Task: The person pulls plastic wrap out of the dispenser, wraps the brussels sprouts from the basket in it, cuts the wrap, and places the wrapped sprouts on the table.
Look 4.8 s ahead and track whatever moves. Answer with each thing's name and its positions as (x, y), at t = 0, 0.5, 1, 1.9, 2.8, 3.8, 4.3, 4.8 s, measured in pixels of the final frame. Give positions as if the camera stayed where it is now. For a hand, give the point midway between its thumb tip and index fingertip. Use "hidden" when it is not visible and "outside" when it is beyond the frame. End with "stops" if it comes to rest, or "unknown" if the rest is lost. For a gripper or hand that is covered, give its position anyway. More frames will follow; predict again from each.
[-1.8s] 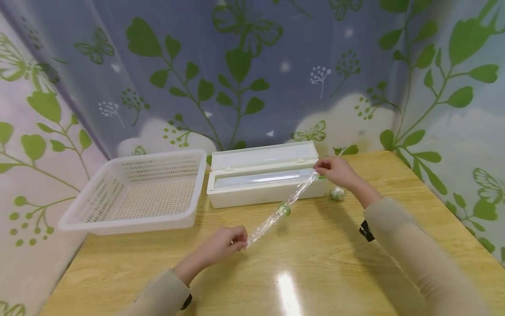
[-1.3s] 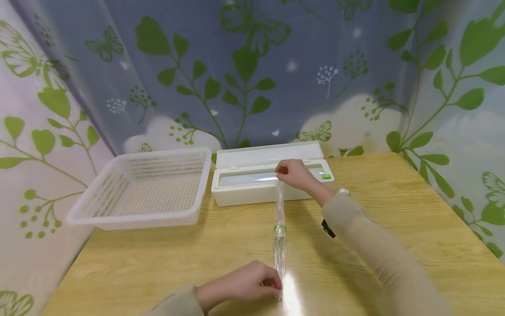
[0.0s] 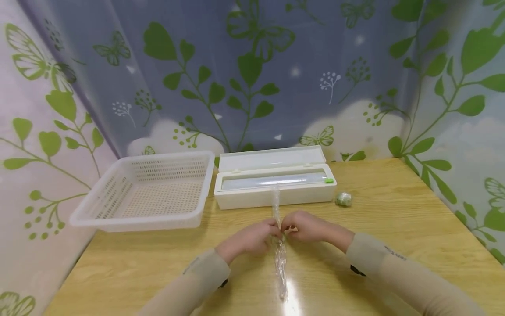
brussels sprout in clear plastic wrap: (279, 237) (278, 233) (277, 230) (275, 233) (273, 233) (273, 228) stops
left hand: (272, 237) (273, 228) (275, 225) (269, 230) (274, 228) (274, 224) (275, 226) (274, 219)
right hand: (284, 229) (279, 230) (281, 226) (277, 228) (277, 231) (277, 221) stops

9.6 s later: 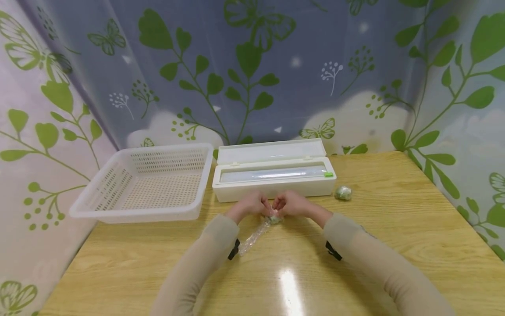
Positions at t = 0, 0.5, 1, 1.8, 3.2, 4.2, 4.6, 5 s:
left hand: (270, 211) (268, 212) (274, 207) (273, 209) (276, 211) (276, 210) (281, 215) (280, 207)

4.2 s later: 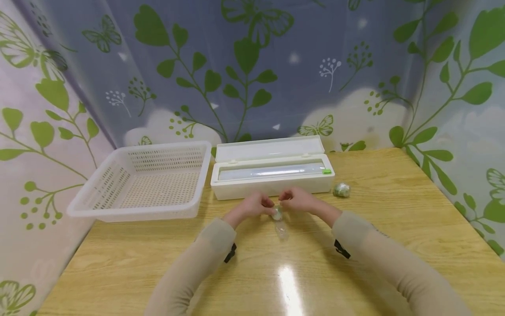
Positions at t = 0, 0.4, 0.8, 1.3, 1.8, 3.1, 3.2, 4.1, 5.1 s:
brussels sprout in clear plastic wrap: (277, 215) (280, 218) (279, 215) (279, 215) (281, 220) (285, 215) (285, 214) (286, 217) (284, 208)
left hand: (274, 208) (280, 213) (278, 205) (276, 208) (282, 217) (283, 212) (284, 212) (281, 213) (282, 203)
right hand: (279, 201) (280, 209) (279, 207) (280, 205) (279, 211) (283, 210) (284, 210) (284, 209) (285, 201)

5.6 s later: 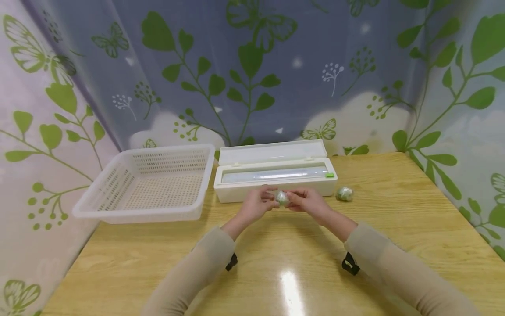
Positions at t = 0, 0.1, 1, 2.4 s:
brussels sprout in clear plastic wrap: (282, 198) (281, 197) (282, 204) (297, 205)
right hand: (284, 192) (284, 191) (282, 198) (292, 204)

